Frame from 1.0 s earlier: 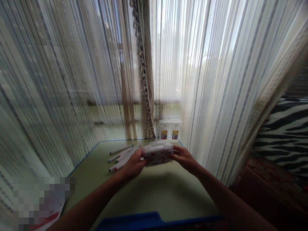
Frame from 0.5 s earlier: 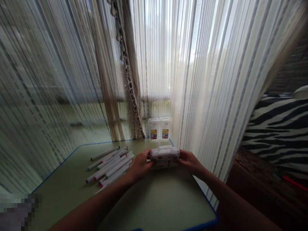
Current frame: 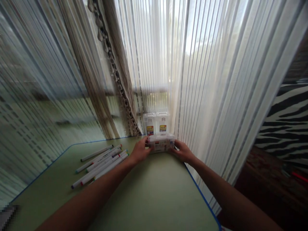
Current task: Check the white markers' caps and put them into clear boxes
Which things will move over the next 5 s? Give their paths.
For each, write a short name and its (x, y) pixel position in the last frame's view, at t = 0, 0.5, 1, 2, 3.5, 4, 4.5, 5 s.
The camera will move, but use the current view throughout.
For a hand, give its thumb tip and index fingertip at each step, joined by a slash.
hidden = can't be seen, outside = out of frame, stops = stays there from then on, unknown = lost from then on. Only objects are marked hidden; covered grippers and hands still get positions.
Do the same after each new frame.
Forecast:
left hand: (153, 149)/(153, 142) (153, 150)/(152, 144) (154, 150)/(152, 144) (154, 157)/(147, 143) (123, 162)/(126, 163) (127, 149)/(129, 150) (146, 135)/(144, 131) (141, 140)/(141, 135)
right hand: (169, 150)/(167, 144) (168, 147)/(166, 143) (167, 148)/(168, 139) (167, 151)/(175, 137) (128, 161)/(124, 160) (133, 137)/(130, 136) (151, 126)/(148, 112) (151, 126)/(145, 115)

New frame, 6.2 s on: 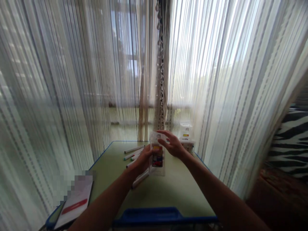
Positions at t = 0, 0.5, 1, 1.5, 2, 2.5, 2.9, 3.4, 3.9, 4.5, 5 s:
empty clear box with hinged lid: (157, 154) (162, 159) (161, 162) (161, 163) (161, 165) (161, 166) (163, 167) (165, 170) (168, 172) (169, 166) (166, 158)
left hand: (162, 150)/(163, 148) (164, 159)/(163, 149) (164, 162)/(163, 152) (164, 162)/(163, 154) (165, 159)/(166, 152) (165, 158)/(167, 155) (167, 162)/(166, 158) (168, 169)/(168, 162) (170, 177)/(172, 166) (168, 171)/(167, 159) (163, 158)/(157, 150)
right hand: (158, 141)/(156, 133) (163, 150)/(163, 142) (163, 152)/(164, 146) (163, 153)/(167, 154) (165, 157)/(165, 157) (168, 151)/(165, 141) (171, 147)/(165, 143) (178, 140)/(169, 142) (181, 136)/(170, 140) (180, 135)/(168, 136) (181, 136)/(170, 137)

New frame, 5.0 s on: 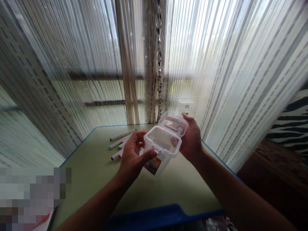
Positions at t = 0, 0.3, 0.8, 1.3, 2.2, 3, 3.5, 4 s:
empty clear box with hinged lid: (162, 149) (159, 138) (155, 131) (150, 128) (166, 146) (175, 160) stops
left hand: (156, 151)/(148, 137) (150, 140)/(144, 134) (145, 134)/(142, 137) (136, 130)/(141, 133) (159, 132)/(162, 129) (175, 149)/(177, 146) (168, 147)/(173, 141) (164, 147)/(169, 147)
right hand: (183, 115)/(166, 118) (181, 117)/(169, 118) (177, 122)/(171, 120) (177, 126)/(174, 117) (180, 161)/(180, 161) (186, 179)/(186, 182) (186, 180)/(186, 183) (188, 180)/(185, 179)

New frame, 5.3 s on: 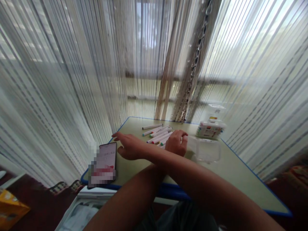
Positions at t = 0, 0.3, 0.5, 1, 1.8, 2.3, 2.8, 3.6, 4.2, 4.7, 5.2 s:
white marker with blue ends: (173, 151) (173, 151) (173, 151) (173, 151) (173, 151) (176, 151) (190, 127) (208, 124) (206, 124) (214, 131) (221, 114)
left hand: (184, 137)/(187, 137) (184, 135)/(187, 136) (185, 135)/(187, 137) (186, 138)/(187, 139) (176, 140)/(173, 140) (179, 148)/(175, 150) (173, 115)/(169, 115) (190, 127)/(188, 125) (189, 126)/(185, 124) (204, 133)/(204, 131) (197, 130)/(197, 128)
right hand: (119, 150)/(111, 138) (181, 122)/(173, 118) (225, 110)/(219, 115) (204, 126)/(200, 136) (203, 127)/(198, 137) (205, 127)/(200, 136) (241, 119)/(227, 123) (222, 123)/(215, 127) (211, 131)/(211, 131) (213, 145)/(204, 140) (211, 117)/(207, 119)

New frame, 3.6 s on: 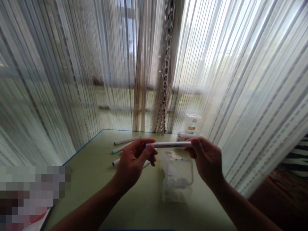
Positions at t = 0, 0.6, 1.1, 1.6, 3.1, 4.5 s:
white marker with blue ends: (168, 145) (165, 145) (170, 158) (176, 134) (162, 145) (164, 145)
left hand: (156, 146)/(156, 143) (154, 144)/(152, 141) (168, 156)/(169, 151) (161, 150)/(164, 146) (155, 144)/(155, 145) (154, 145)/(155, 144)
right hand: (192, 139)/(186, 143) (181, 149)/(181, 149) (180, 170)/(171, 163) (174, 135)/(172, 136) (173, 143)/(174, 144) (173, 147)/(172, 143)

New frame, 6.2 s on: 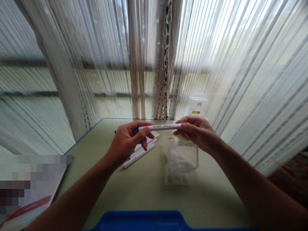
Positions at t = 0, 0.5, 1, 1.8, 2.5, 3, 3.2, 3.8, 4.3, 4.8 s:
left hand: (153, 130)/(154, 127) (156, 133)/(154, 129) (149, 126)/(151, 125) (145, 123)/(151, 123) (157, 134)/(154, 132) (153, 129)/(152, 128) (155, 132)/(152, 131) (145, 124)/(149, 123) (143, 124)/(148, 121) (146, 125)/(149, 123)
right hand: (179, 125)/(176, 125) (173, 134)/(176, 129) (181, 124)/(175, 121) (185, 120)/(177, 120) (175, 130)/(178, 126) (176, 128)/(174, 124) (175, 129)/(174, 125) (183, 121)/(177, 120) (188, 121)/(178, 118) (183, 122)/(178, 119)

